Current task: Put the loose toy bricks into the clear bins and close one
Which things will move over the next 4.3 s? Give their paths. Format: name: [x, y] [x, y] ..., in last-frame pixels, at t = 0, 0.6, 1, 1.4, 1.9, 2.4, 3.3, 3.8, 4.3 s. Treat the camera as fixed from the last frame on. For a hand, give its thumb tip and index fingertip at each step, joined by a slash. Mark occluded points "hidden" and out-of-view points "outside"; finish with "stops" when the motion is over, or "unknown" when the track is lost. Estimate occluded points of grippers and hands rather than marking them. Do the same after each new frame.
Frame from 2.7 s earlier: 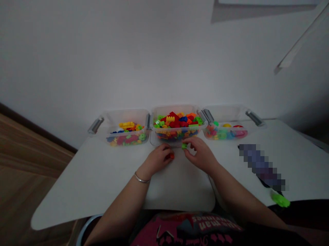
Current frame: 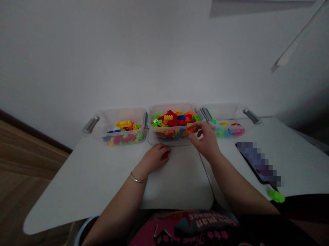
small orange toy brick: [190, 130] [184, 112] hidden hidden hidden hidden hidden hidden hidden
small teal toy brick: [168, 152] [169, 152] [168, 152] [168, 151] [169, 150] [175, 156] [185, 113] stops
small red toy brick: [165, 156] [166, 156] [165, 156] [165, 155] [165, 154] [163, 154] [165, 156] [167, 150] [169, 151]
right hand: [190, 133]/[191, 129] [185, 113]/[185, 112] [189, 113]/[186, 112] [174, 160]/[171, 153] [172, 156]/[170, 149] [173, 158]/[172, 154] [183, 114]/[185, 112] [175, 145]/[172, 141] [170, 157]/[168, 152]

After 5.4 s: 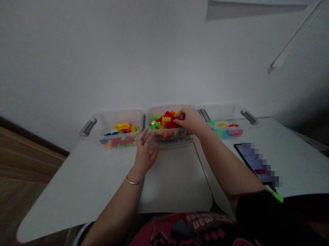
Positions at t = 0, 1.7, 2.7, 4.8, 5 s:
small teal toy brick: [180, 116] [180, 116] [182, 149] [133, 155] [129, 155]
clear bin full of toy bricks: [172, 124] [174, 124] [172, 156] [122, 164] [117, 165]
left hand: [155, 145]/[155, 132] [151, 145]/[148, 129] [128, 184]/[132, 174] [73, 177]/[77, 169] unknown

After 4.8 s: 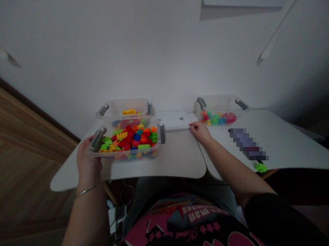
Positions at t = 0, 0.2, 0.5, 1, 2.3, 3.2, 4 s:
small teal toy brick: [139, 133] [136, 133] [130, 133] [130, 133] [134, 132] [139, 132] [161, 130]
clear bin full of toy bricks: [130, 139] [126, 140] [120, 140] [121, 140] [125, 138] [130, 138] [154, 137]
white lid with gray handle: [171, 120] [171, 120] [171, 120] [171, 120] [174, 117] [177, 108] [173, 96]
right hand: [191, 128]/[189, 126] [190, 128]/[188, 127] [189, 127]/[188, 128] [190, 127]/[188, 128] [192, 124]/[191, 122] [198, 114]/[203, 114] [208, 99]/[216, 88]

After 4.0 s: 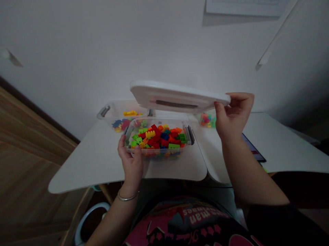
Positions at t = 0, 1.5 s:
clear bin full of toy bricks: [159, 139] [168, 148]
white lid with gray handle: [177, 98] [171, 129]
left hand: [138, 145]/[123, 135] [139, 144]/[138, 132]
right hand: [216, 102]/[224, 92] [187, 115]/[184, 114]

